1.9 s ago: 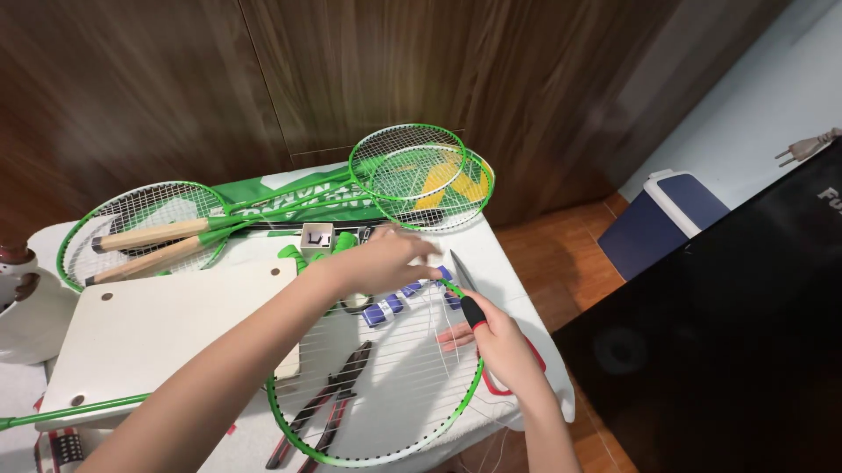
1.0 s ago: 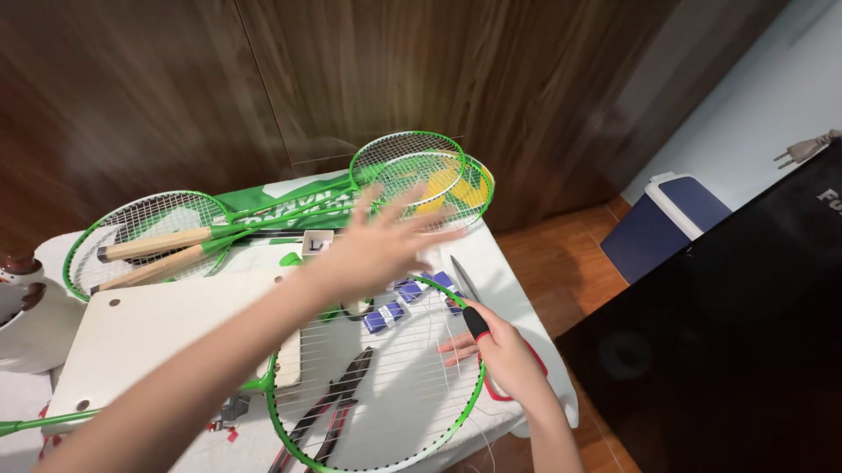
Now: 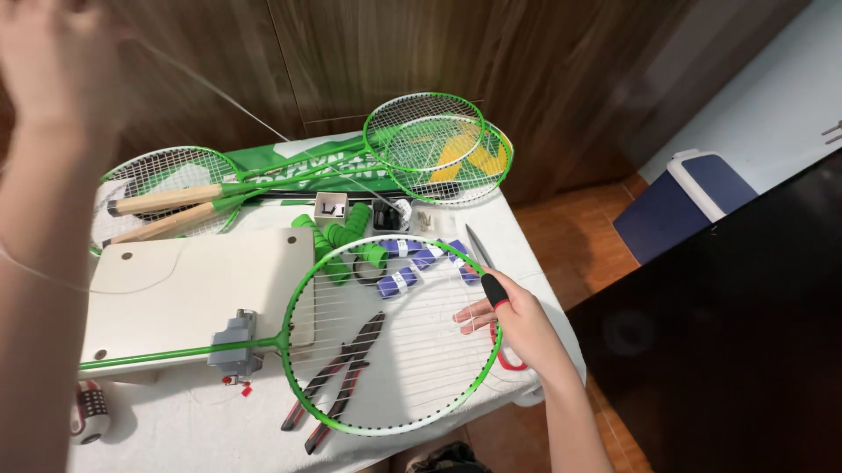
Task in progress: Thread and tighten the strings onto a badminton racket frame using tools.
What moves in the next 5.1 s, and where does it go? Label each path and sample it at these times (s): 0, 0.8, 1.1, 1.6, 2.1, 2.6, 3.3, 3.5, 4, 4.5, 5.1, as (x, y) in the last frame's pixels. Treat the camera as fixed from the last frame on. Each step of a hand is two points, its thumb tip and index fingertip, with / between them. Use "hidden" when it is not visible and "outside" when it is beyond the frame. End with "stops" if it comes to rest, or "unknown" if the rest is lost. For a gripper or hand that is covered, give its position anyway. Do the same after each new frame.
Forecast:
white racket string: (270, 129) (420, 206) (275, 120) (455, 269) (414, 201) (450, 258) (346, 147) (420, 202) (459, 286) (491, 381) (490, 393)
left hand: (117, 62)/(114, 37) (378, 172)/(390, 175) (189, 72)/(187, 62) (454, 232)/(449, 228) (337, 139)/(346, 144) (395, 188)/(412, 154) (278, 93)/(291, 96) (360, 136)/(363, 102) (452, 241)/(445, 246) (457, 240)/(448, 249) (459, 243)/(448, 243)
right hand: (495, 304)/(466, 268) (500, 307)/(474, 263) (498, 307)/(470, 263) (491, 292)/(470, 264) (497, 296)/(473, 264) (495, 301)/(468, 265) (502, 306)/(469, 264) (501, 307)/(471, 264) (505, 322)/(484, 258) outside/(601, 469) outside

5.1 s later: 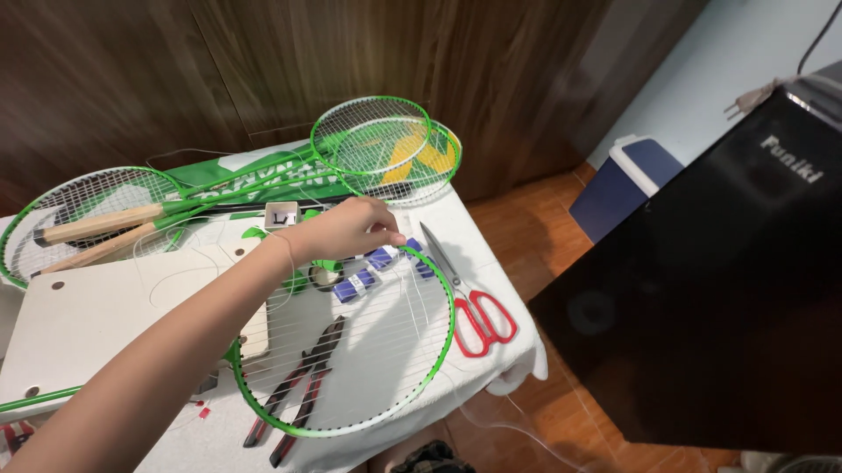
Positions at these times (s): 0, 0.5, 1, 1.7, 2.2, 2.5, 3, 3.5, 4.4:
white racket string: (454, 388) (462, 402) (452, 379) (357, 210) (397, 281) (404, 291) (306, 187) (400, 278) (275, 194)
left hand: (402, 243)/(394, 244) (401, 237)/(392, 240) (397, 242)/(386, 243) (278, 166)/(292, 151) (379, 229)/(388, 204) (403, 252)/(397, 254) (212, 136)/(218, 137) (289, 203)/(295, 196) (159, 130)/(154, 139)
right hand: (698, 470)/(678, 445) (571, 340)/(540, 309) unknown

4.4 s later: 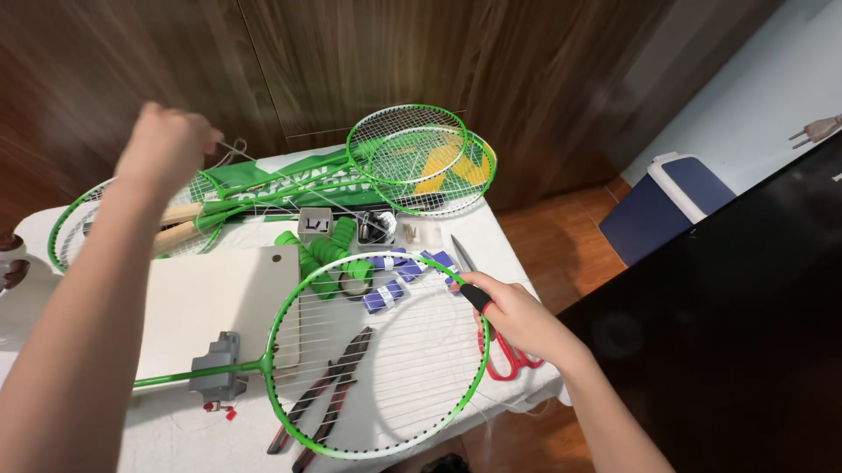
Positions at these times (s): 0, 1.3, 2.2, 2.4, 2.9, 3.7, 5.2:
white racket string: (316, 200) (308, 214) (390, 227) (352, 205) (442, 285) (435, 248) (455, 216)
left hand: (212, 131)/(205, 141) (229, 148)/(212, 102) (344, 147)/(352, 178) (265, 114)/(275, 148) (438, 241)/(418, 229) (425, 177)/(415, 209) (460, 219)/(458, 242)
right hand: (490, 310)/(458, 283) (488, 309)/(455, 287) (489, 314)/(460, 284) (486, 313)/(459, 285) (478, 307)/(457, 292) (480, 298)/(458, 305) (485, 223)/(468, 202)

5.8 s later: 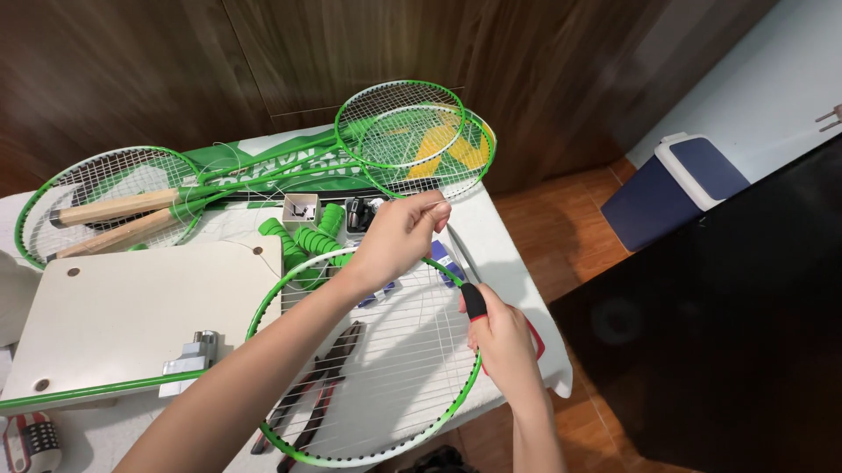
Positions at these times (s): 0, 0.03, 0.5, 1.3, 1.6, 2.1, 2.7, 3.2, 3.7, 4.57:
white racket string: (437, 243) (437, 242) (436, 288) (434, 294) (433, 304) (431, 301) (432, 296) (424, 221) (364, 236) (470, 291)
left hand: (446, 208)/(436, 232) (446, 208)/(436, 232) (443, 204)/(435, 231) (439, 201)/(431, 230) (438, 200)/(430, 228) (438, 199)/(430, 227) (436, 200)/(429, 230) (426, 217)/(431, 206) (223, 263)/(235, 260) (250, 363)/(239, 349)
right hand: (473, 303)/(463, 311) (473, 302)/(463, 311) (482, 317)/(472, 292) (463, 331)/(451, 321) (470, 376)/(463, 358) (473, 366)/(466, 354) (468, 343)/(454, 335) (444, 257)/(429, 218) (482, 238)/(471, 224) (591, 281)/(558, 254)

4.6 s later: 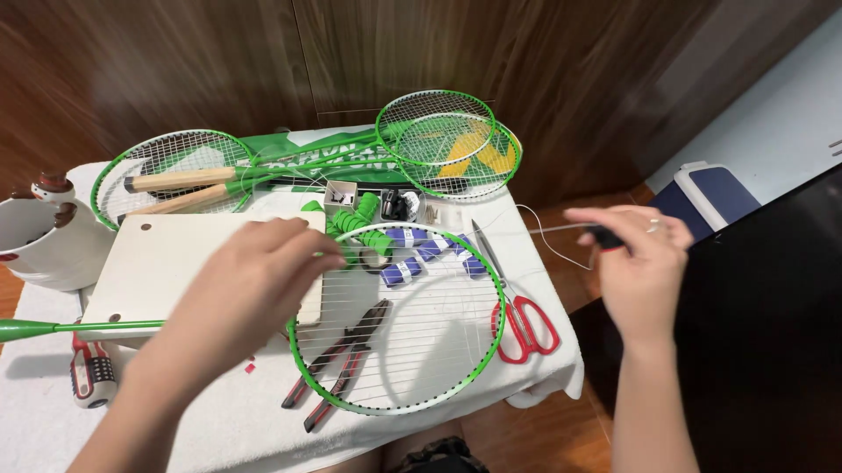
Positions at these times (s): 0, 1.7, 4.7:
white racket string: (507, 233) hidden (576, 295)

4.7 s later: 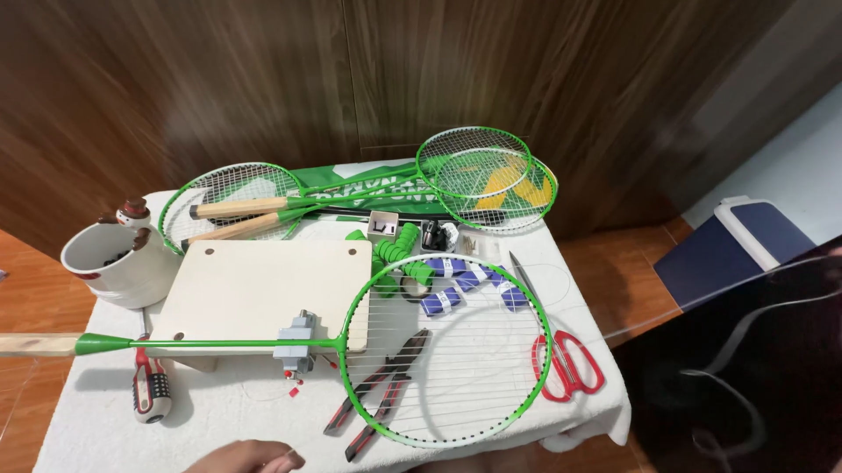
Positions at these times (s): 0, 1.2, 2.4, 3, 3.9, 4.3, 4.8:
white racket string: (631, 328) (565, 472) (509, 267) (504, 265) stops
left hand: (294, 466)/(297, 461) outside (491, 263)/(489, 255) (497, 269)/(487, 259) (493, 255)/(483, 261) stops
right hand: (805, 298)/(783, 280) outside (529, 248)/(521, 241) (522, 261)/(513, 251) (509, 267)/(506, 258) (507, 272)/(501, 263) (508, 276)/(499, 268)

